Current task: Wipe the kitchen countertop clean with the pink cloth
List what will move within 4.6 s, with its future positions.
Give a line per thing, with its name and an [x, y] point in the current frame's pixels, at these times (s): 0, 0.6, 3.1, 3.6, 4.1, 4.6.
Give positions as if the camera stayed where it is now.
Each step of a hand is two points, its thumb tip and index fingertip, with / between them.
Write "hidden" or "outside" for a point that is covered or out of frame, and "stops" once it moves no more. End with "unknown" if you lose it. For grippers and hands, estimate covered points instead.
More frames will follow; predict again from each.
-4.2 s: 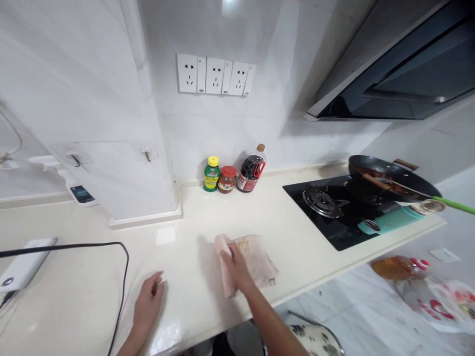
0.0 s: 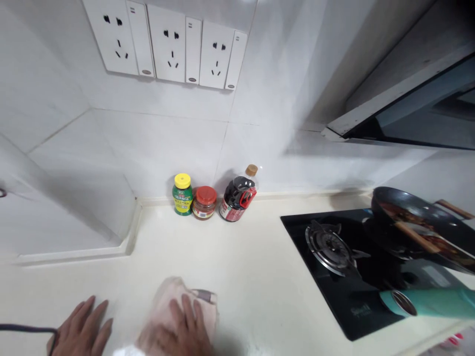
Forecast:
pink cloth: [182, 314] [269, 253] [119, 231] outside [130, 236] [131, 235]
right hand: outside/[163, 323] [259, 247]/[263, 241] [118, 208]/[128, 199] outside/[25, 88] [122, 223]/[131, 215] [123, 221]/[134, 215]

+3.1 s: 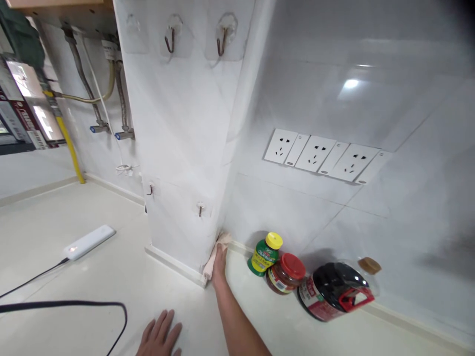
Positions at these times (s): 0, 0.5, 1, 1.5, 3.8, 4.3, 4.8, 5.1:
pink cloth: [216, 255] [233, 184] [223, 265] [218, 263] [163, 217] [158, 245] [211, 284] [203, 284]
left hand: [176, 347]/[182, 325] [176, 349]/[181, 328] [174, 351]/[181, 329] [176, 355]/[181, 330] [176, 226]/[154, 213] [157, 243]/[145, 240] [211, 284]/[201, 275] [193, 274]/[196, 266]
right hand: [225, 237]/[226, 230] [235, 186]/[250, 167] [226, 251]/[225, 246] [219, 248]/[222, 245] unknown

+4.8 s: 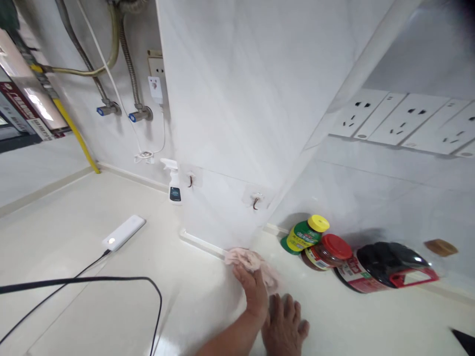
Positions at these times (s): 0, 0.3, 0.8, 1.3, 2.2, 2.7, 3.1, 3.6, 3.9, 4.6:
pink cloth: [251, 265] [252, 270] [252, 225] [243, 252] [187, 241] [227, 277] [240, 292] [177, 268] [153, 256] [160, 308]
left hand: [253, 266]/[238, 257] [241, 262]/[239, 253] [256, 237]/[253, 231] [242, 262]/[241, 249] [184, 244]/[185, 234] [220, 285]/[226, 274] [256, 308]/[257, 289] [189, 262]/[187, 250] [171, 245]/[164, 234] [180, 298]/[184, 281]
right hand: [267, 310]/[276, 301] [268, 310]/[274, 294] [262, 304]/[273, 292] [264, 302]/[275, 291] [265, 304]/[275, 292] [265, 303]/[276, 293] [270, 312]/[276, 294] stops

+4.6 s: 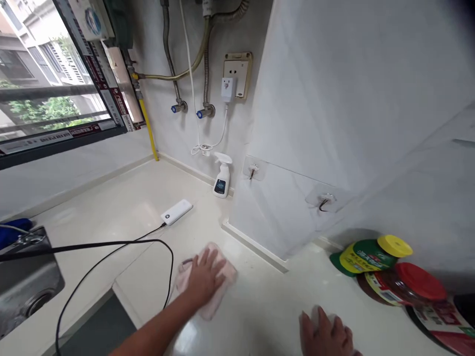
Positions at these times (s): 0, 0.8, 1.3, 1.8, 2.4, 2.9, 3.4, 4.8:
pink cloth: [204, 279] [149, 282] outside outside outside outside [242, 316] [371, 319]
left hand: [221, 277]/[225, 263] [164, 272]/[163, 258] outside/[230, 338] outside/[241, 342] [199, 297]/[195, 280] [200, 294]/[195, 278] [200, 291]/[194, 274] unknown
right hand: [307, 315]/[320, 309] [309, 319]/[323, 313] [310, 320]/[323, 315] [291, 351]/[294, 327] outside outside [225, 332]/[225, 301] [366, 313]/[364, 301]

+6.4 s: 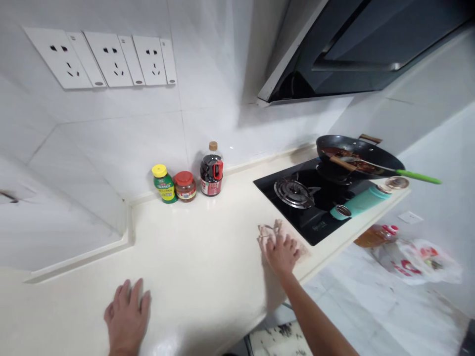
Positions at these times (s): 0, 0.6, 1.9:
pink cloth: [280, 243] [201, 281] outside
left hand: [143, 295]/[139, 284] [141, 295]/[139, 282] [144, 306]/[141, 285]
right hand: [269, 241]/[275, 234] [199, 300]/[198, 281] outside

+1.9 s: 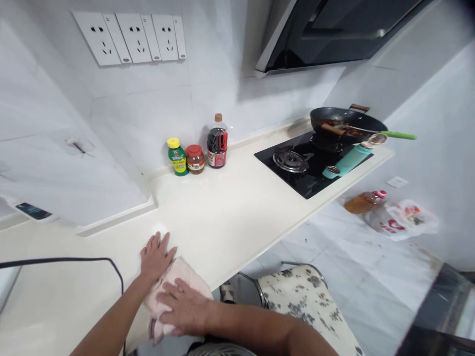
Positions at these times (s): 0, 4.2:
left hand: [173, 246]/[168, 234] [222, 217]/[217, 210]

